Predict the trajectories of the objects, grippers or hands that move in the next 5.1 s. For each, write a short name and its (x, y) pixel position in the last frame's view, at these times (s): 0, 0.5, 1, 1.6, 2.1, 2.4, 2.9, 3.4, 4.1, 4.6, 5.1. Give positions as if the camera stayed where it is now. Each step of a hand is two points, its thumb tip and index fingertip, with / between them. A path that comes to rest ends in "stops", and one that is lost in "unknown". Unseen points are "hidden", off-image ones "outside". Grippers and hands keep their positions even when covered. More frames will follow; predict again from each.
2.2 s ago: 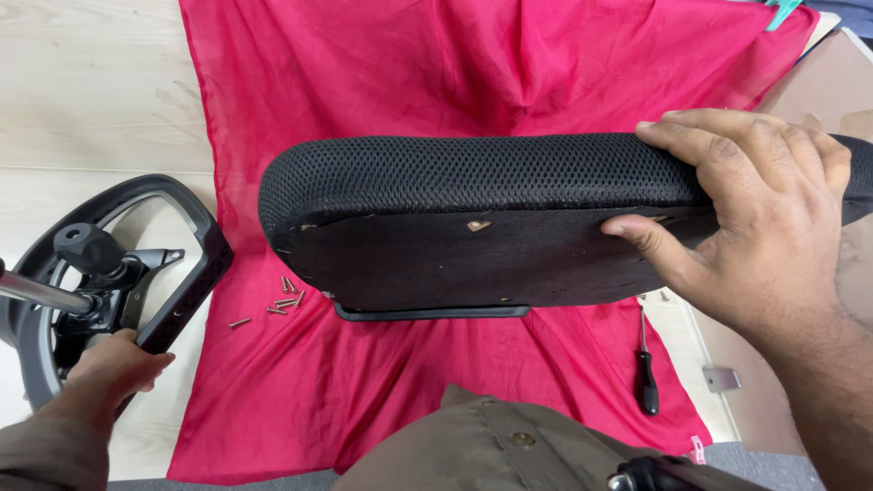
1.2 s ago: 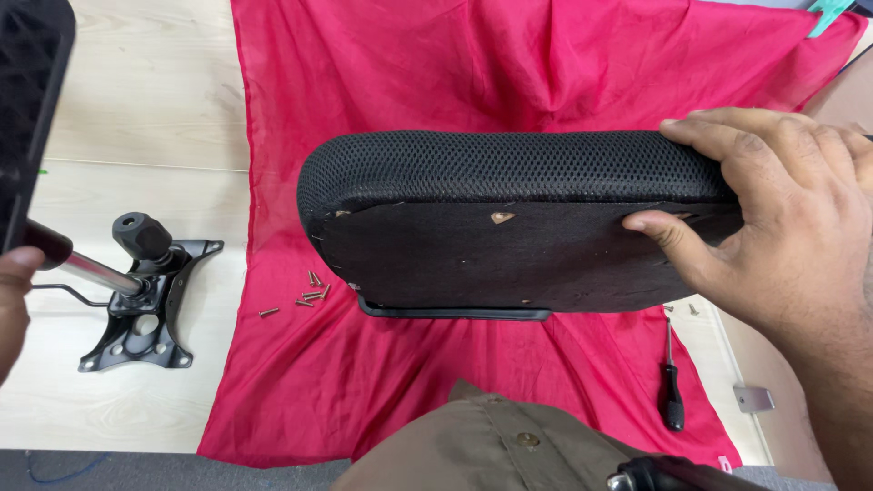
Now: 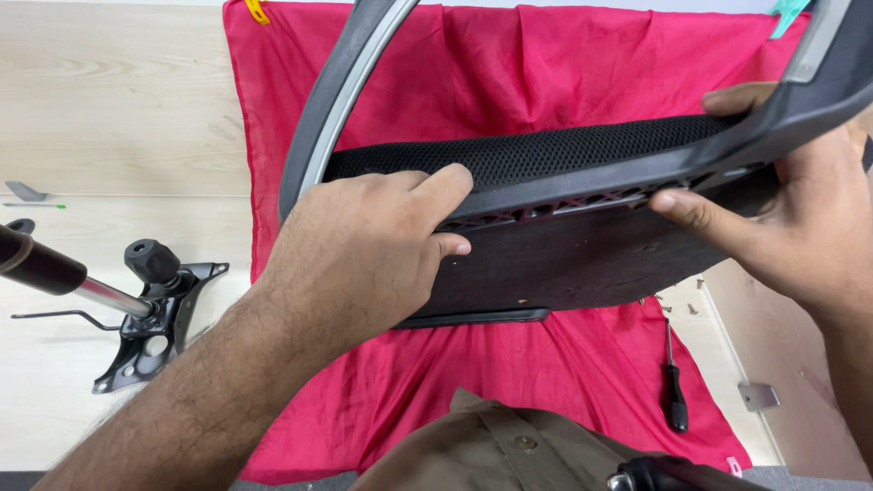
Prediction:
black and silver loop armrest: (546, 196) (519, 212) (495, 201) (486, 192) (481, 191) (484, 194) (477, 189) (479, 193) (478, 193) (480, 187) (486, 189)
black mesh chair seat: (559, 229) (558, 229) (557, 234) (556, 232) (549, 235) (550, 238) (537, 223) (535, 217) (534, 218) (547, 220) (551, 222)
silver screw: (270, 329) (270, 329) (270, 329) (270, 329) (270, 329) (270, 329) (270, 329) (272, 322) (345, 288) (476, 212) (482, 208)
left hand: (467, 245)/(440, 210) (435, 248)/(423, 206) (437, 239)/(440, 93) (413, 224)/(425, 122) (406, 225)/(423, 122) (419, 233)/(412, 114) (246, 306)/(236, 302) (265, 330)/(258, 320) (341, 305)/(333, 302) (486, 234)/(475, 227) (482, 215)/(471, 213)
right hand: (657, 216)/(727, 124) (636, 243)/(698, 109) (626, 249)/(676, 130) (590, 249)/(625, 108) (559, 245)/(565, 102) (555, 243)/(560, 100) stops

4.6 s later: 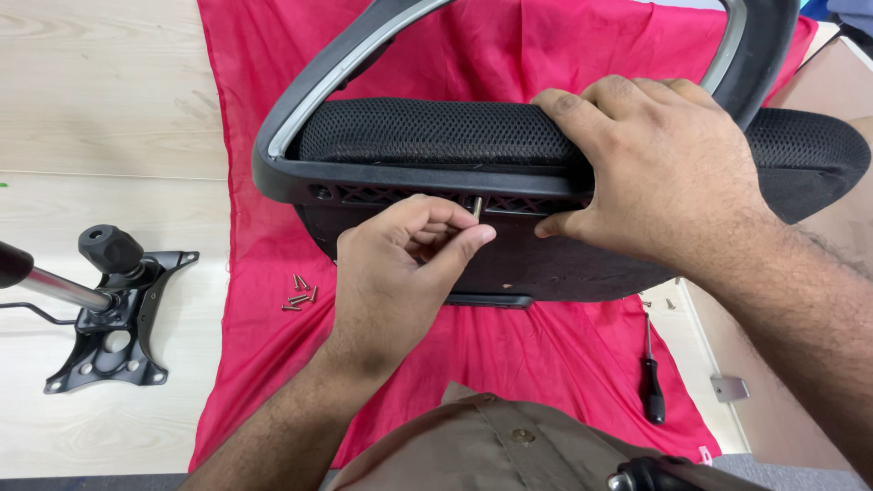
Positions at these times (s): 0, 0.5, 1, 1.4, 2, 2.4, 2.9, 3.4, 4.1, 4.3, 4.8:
black and silver loop armrest: (477, 183) (484, 185) (484, 186) (479, 188) (482, 191) (482, 190) (491, 191) stops
black mesh chair seat: (546, 218) (550, 220) (551, 221) (553, 222) (556, 221) (554, 222) (564, 231) (572, 228) stops
black-handled screwdriver: (651, 368) (651, 368) (651, 368) (651, 368) (651, 368) (651, 368) (651, 368) (654, 372) (655, 417) (645, 382) (552, 218)
left hand: (487, 231)/(475, 224) (483, 212)/(471, 209) (484, 212)/(467, 214) (480, 231)/(436, 111) (485, 232)/(457, 92) (482, 236)/(456, 97) (481, 235)/(465, 96) stops
right hand: (552, 234)/(556, 94) (551, 237)/(556, 97) (551, 238)/(554, 96) (552, 239)/(556, 96) (552, 241)/(556, 94) (552, 245)/(550, 83) (849, 254)/(817, 276) (646, 396)/(669, 396) (648, 425)/(663, 432) (615, 380)/(645, 386) (520, 235)/(603, 99)

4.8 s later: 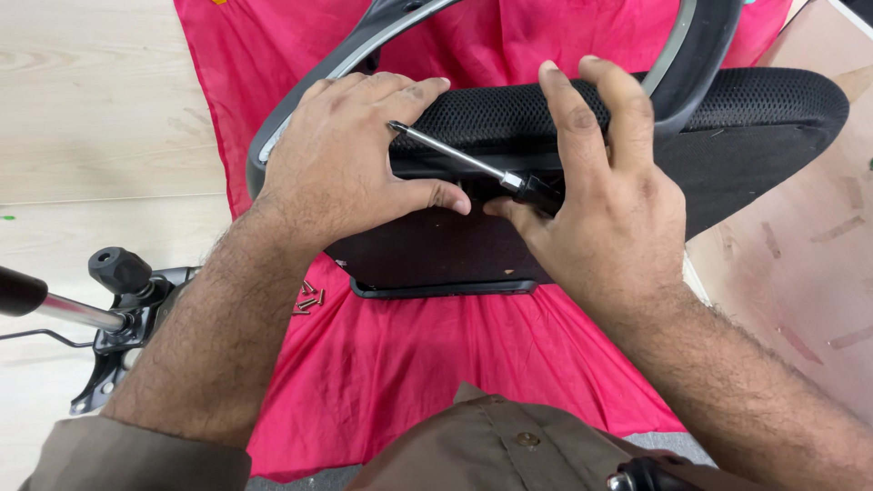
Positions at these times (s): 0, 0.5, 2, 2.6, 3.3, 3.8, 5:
black-handled screwdriver: (521, 185) (525, 197) (529, 318) (526, 315) (524, 317) (520, 319) (513, 315)
left hand: (466, 217)/(439, 82) (470, 214)/(437, 80) (458, 228)/(445, 84) (453, 213)/(465, 78) (454, 204)/(460, 81) (458, 204)/(453, 78) (465, 202)/(450, 81)
right hand: (497, 208)/(552, 70) (506, 195)/(554, 127) (533, 332)/(512, 313) (537, 325)/(520, 314) (526, 332)/(521, 322) (526, 327)/(528, 341) (519, 335)/(516, 348)

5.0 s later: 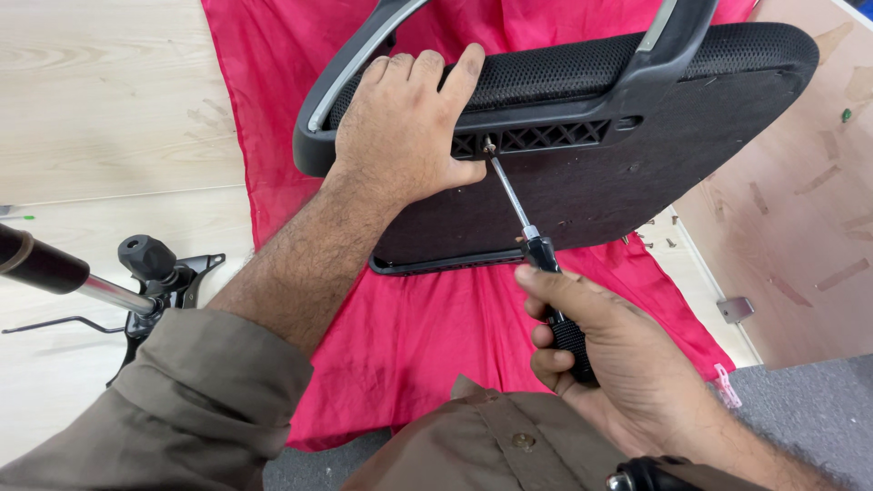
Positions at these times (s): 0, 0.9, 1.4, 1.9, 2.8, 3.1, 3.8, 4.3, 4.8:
right hand: (543, 275)/(539, 290) (530, 263)/(528, 282) (542, 264)/(539, 282) (550, 245)/(510, 274) (543, 247)/(504, 283) (551, 275)/(529, 281) (544, 254)/(520, 276) (554, 259)/(533, 277) (562, 261)/(526, 280)

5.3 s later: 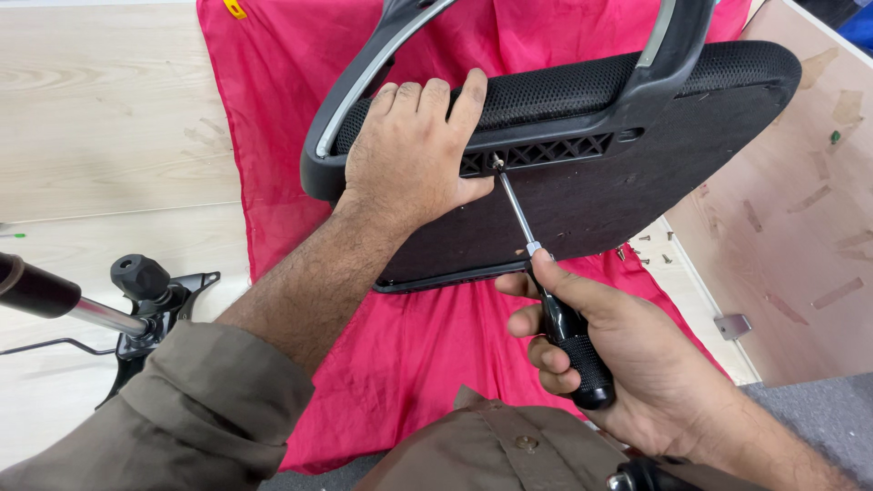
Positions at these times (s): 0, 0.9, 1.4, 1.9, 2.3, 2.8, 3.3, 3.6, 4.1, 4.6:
black-handled screwdriver: (540, 266) (535, 270) (549, 266) (551, 262) (561, 257) (548, 267) (557, 259) (549, 257) (542, 257) (561, 249)
right hand: (547, 259)/(510, 291) (551, 274)/(517, 299) (568, 271)/(535, 288) (573, 267)/(537, 290) (550, 275)/(554, 298) (557, 271)/(537, 292) (577, 259)/(555, 285) (549, 256)/(538, 285) (564, 260)/(533, 293) (562, 264)/(552, 284)

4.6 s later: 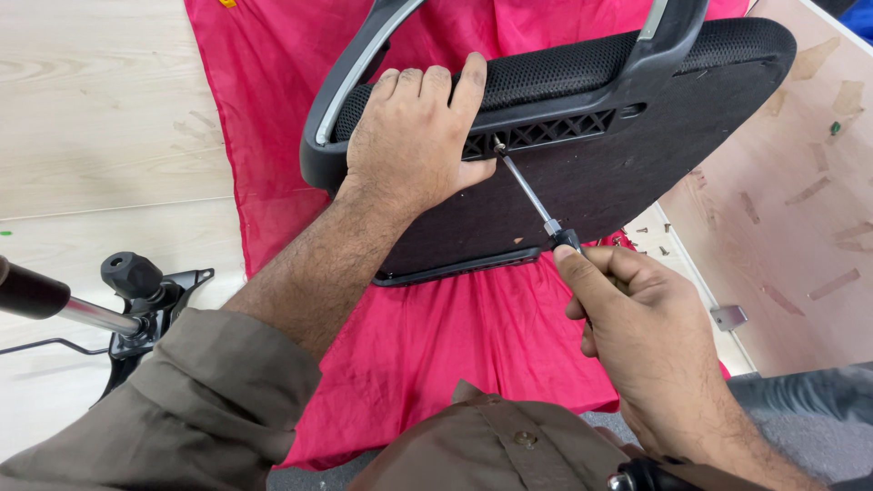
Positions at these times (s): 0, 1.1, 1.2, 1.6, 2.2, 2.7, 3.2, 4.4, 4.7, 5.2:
black-handled screwdriver: (562, 239) (650, 227) (686, 143) (550, 78) (531, 80) (621, 55) (554, 261) (551, 254) (554, 236) (552, 266)
left hand: (492, 168)/(470, 57) (493, 162)/(478, 56) (494, 162)/(474, 54) (495, 148)/(464, 65) (492, 165)/(461, 72) (488, 166)/(467, 57) (504, 165)/(473, 53) stops
right hand: (564, 253)/(553, 274) (615, 256)/(626, 256) (610, 200)/(660, 173) (560, 163)/(546, 10) (558, 153)/(566, 63) (583, 118)/(593, 91) (594, 272)/(540, 288) (587, 266)/(535, 285) (588, 262)/(544, 271) (590, 283)/(562, 327)

